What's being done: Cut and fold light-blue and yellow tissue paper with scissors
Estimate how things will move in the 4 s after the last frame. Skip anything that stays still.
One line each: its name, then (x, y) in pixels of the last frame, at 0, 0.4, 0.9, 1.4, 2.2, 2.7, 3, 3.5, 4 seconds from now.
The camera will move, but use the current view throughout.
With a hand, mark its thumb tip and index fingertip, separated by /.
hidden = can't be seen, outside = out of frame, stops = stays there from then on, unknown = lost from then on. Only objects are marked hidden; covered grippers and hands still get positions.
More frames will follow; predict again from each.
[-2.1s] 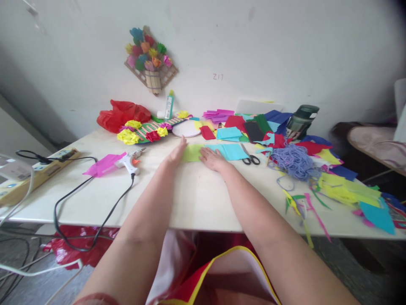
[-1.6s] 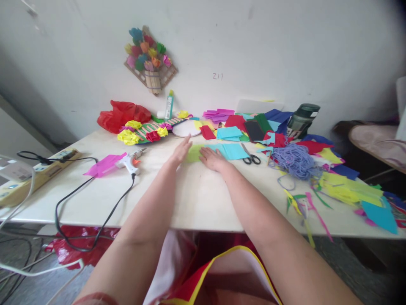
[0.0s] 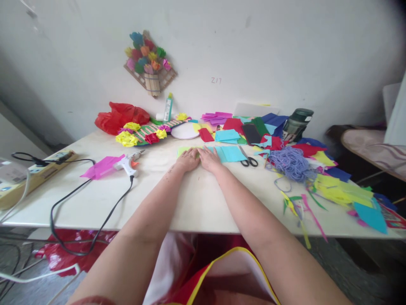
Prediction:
left hand: (200, 158)/(197, 149) (199, 158)/(195, 146) (196, 159)/(195, 144) (188, 146)/(188, 134) (182, 155)/(173, 154) (179, 151)/(175, 148) (181, 149)/(176, 142) (181, 152)/(175, 143) (181, 154)/(176, 146)
right hand: (201, 156)/(197, 148) (202, 156)/(197, 152) (199, 156)/(194, 150) (190, 160)/(189, 154) (190, 160)/(190, 154) unknown

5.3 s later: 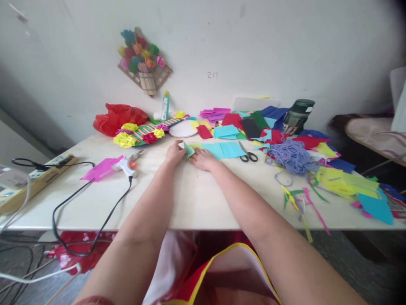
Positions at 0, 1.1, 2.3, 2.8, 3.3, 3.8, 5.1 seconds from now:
left hand: (185, 150)/(183, 142) (186, 155)/(190, 151) (191, 155)/(191, 153) (191, 157)/(191, 152) (189, 154)/(183, 149) (188, 154)/(186, 155) (191, 151)/(192, 154)
right hand: (189, 158)/(187, 154) (188, 158)/(190, 150) (196, 159)/(189, 156) stops

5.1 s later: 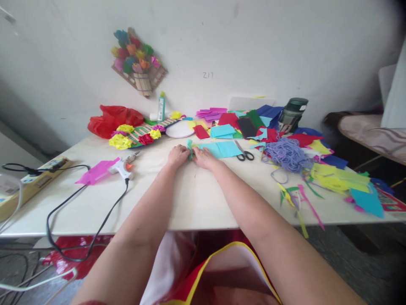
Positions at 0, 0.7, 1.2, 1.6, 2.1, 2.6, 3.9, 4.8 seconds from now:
right hand: (193, 158)/(190, 149) (193, 158)/(189, 149) (200, 154)/(195, 139) (195, 154)/(186, 145) (197, 151)/(188, 149) (198, 151)/(194, 144) (196, 159)/(192, 155) (201, 156)/(198, 151)

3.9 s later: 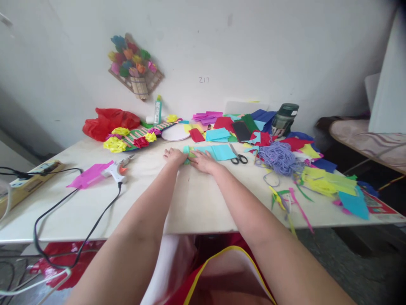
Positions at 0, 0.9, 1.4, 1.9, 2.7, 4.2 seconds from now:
layered light-blue and yellow tissue paper: (211, 152) (211, 150) (206, 150) (199, 146) (189, 143) (189, 146)
black-handled scissors: (237, 156) (237, 156) (233, 155) (224, 152) (207, 146) (213, 154)
left hand: (187, 155)/(179, 153) (191, 154)/(187, 153) (187, 147)/(186, 148) (185, 146)/(185, 148) (180, 145)/(180, 144) (183, 146)/(182, 144)
right hand: (191, 163)/(187, 158) (195, 160)/(193, 154) (233, 150)/(235, 148) unknown

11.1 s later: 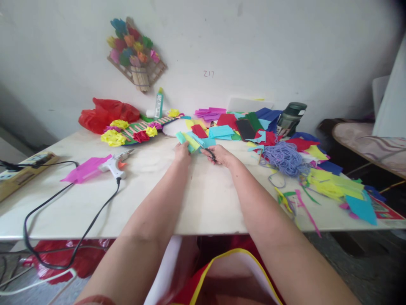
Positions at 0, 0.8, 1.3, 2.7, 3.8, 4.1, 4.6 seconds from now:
right hand: (199, 151)/(206, 155) (202, 147)/(205, 154) (201, 147)/(206, 154) (199, 150)/(206, 155) (198, 151)/(207, 144) (200, 149)/(202, 148) (203, 145)/(205, 153)

